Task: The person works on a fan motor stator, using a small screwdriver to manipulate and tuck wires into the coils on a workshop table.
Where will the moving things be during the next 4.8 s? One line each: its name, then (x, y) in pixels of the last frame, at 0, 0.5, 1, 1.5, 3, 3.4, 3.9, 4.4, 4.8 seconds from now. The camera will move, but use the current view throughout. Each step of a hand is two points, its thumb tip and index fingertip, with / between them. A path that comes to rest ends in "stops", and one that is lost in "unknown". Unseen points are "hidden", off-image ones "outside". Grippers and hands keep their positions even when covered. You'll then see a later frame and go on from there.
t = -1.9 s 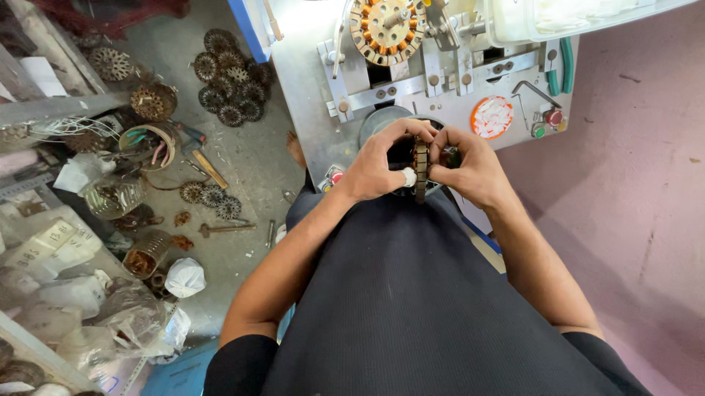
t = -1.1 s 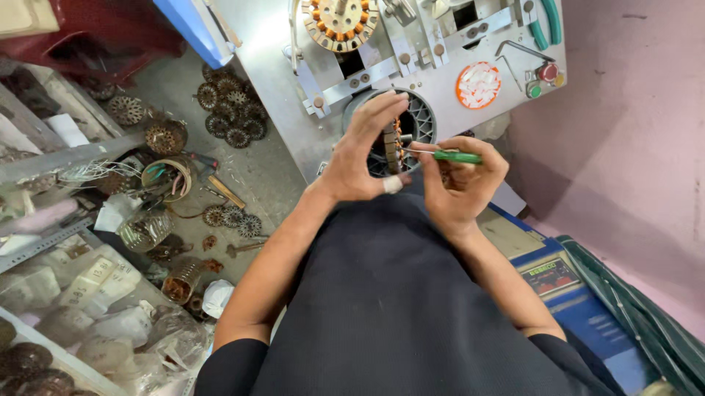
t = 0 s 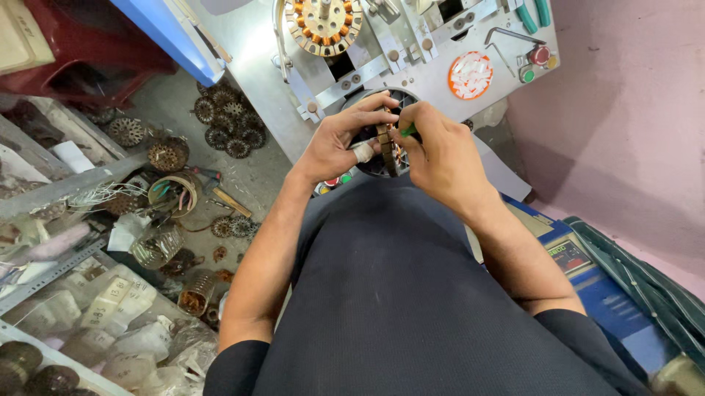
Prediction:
copper-wound fan stator with steel shaft: (387, 146) (390, 141) (392, 148) (400, 136) (402, 118) stops
small green-handled screwdriver: (407, 131) (434, 123) (416, 146) (522, 59) (526, 122) (498, 131) (524, 89) (516, 70) (528, 109)
small white insulation strip: hidden hidden hidden hidden (487, 120) (458, 131) (466, 132) (468, 159) (448, 165)
left hand: (377, 151)/(395, 119) (374, 141)/(394, 116) (378, 141)/(395, 118) (384, 138)/(405, 109) (478, 117)/(487, 106) (456, 127)/(455, 125) (460, 136)/(458, 128) (458, 166)/(459, 160) (439, 166)/(437, 164)
right hand: (402, 134)/(409, 122) (417, 129)/(446, 108) (407, 142)/(417, 140) (510, 50)/(504, 48) (483, 136)/(491, 121) (455, 139)/(459, 132) (493, 91)/(498, 82) (497, 68)/(499, 59) (487, 111)/(488, 99)

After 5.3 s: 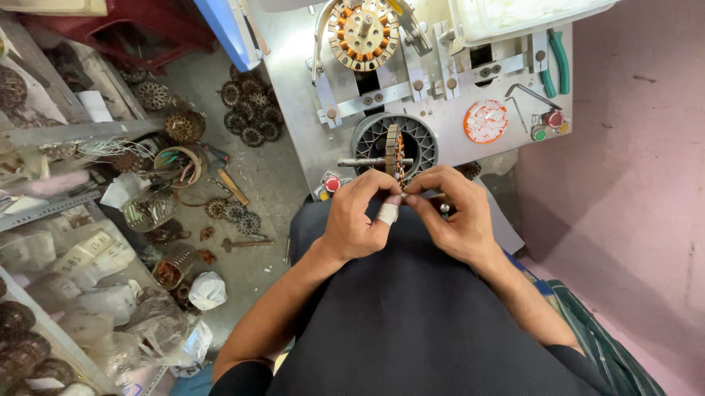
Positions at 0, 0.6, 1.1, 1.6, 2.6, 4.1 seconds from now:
copper-wound fan stator with steel shaft: (394, 156) (388, 161) (388, 163) (388, 163) (388, 163) (382, 168)
small green-handled screwdriver: (444, 206) (436, 195) (435, 195) (440, 197) (441, 200) (419, 196)
small white insulation strip: (403, 195) (399, 174) (404, 174) (410, 175) (412, 178) (391, 170)
left hand: (394, 197)/(393, 191) (369, 171)/(372, 152) (363, 111)/(350, 82) (380, 94)/(349, 31) (375, 76)/(351, 27) (377, 175)/(389, 149)
right hand: (411, 198)/(412, 188) (405, 178)/(410, 172) (407, 177)/(411, 170) (414, 179)/(418, 172) (415, 183)/(419, 176) (393, 174)/(399, 169)

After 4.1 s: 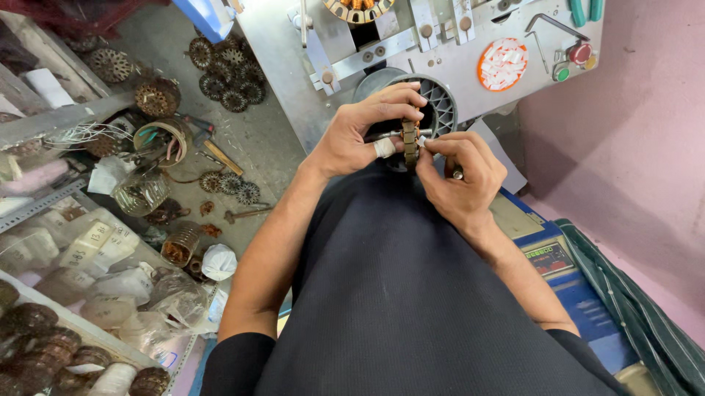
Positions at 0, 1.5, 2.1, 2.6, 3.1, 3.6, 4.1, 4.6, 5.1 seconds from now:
copper-wound fan stator with steel shaft: (411, 141) (408, 144) (411, 140) (416, 140) (422, 128) (419, 131) (413, 129) (414, 134) (415, 128)
small green-handled screwdriver: (456, 171) (464, 124) (447, 125) (508, 129) (464, 162) (456, 152) (456, 129) (465, 109) (515, 127)
left hand: (403, 148)/(418, 117) (396, 147)/(412, 116) (394, 148)/(412, 106) (426, 179)/(426, 94) (401, 140)/(438, 97) (405, 138)/(430, 111) (396, 137)/(426, 104) (402, 130)/(424, 105) (404, 126)/(425, 104)
right hand: (424, 146)/(432, 141) (422, 143)/(425, 132) (427, 142)/(433, 130) (511, 127)/(537, 120) (449, 156)/(487, 165) (445, 148)/(469, 165) (444, 128)/(468, 121) (451, 115)/(476, 97) (497, 124)/(531, 121)

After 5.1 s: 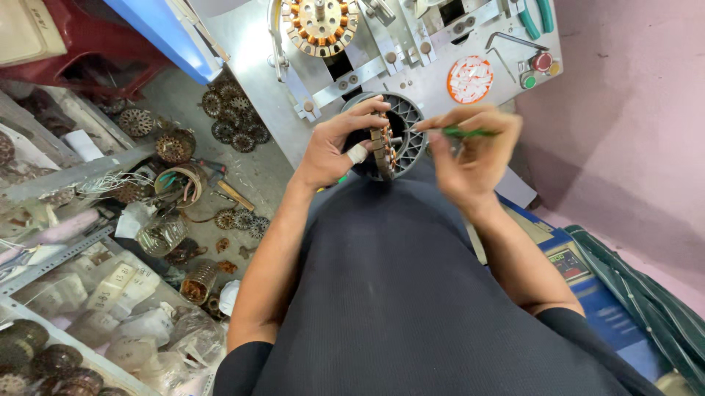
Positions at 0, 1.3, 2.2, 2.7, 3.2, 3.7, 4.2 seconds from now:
small green-handled screwdriver: (454, 132) (469, 149) (427, 187) (424, 171) (417, 174) (412, 174) (420, 171)
small white insulation strip: hidden (431, 142) (395, 184) (391, 157) (384, 154) (380, 155) (387, 156)
left hand: (371, 146)/(384, 124) (422, 145)/(421, 138) (383, 188)/(382, 179) (364, 170)/(362, 140) (358, 159)/(376, 128) (363, 156)/(376, 132) (368, 163)/(375, 134)
right hand: (438, 132)/(465, 125) (440, 140)/(447, 132) (401, 187)/(405, 178) (394, 160)/(399, 151) (389, 157)/(392, 151) (388, 161)/(389, 154) (391, 160)/(397, 155)

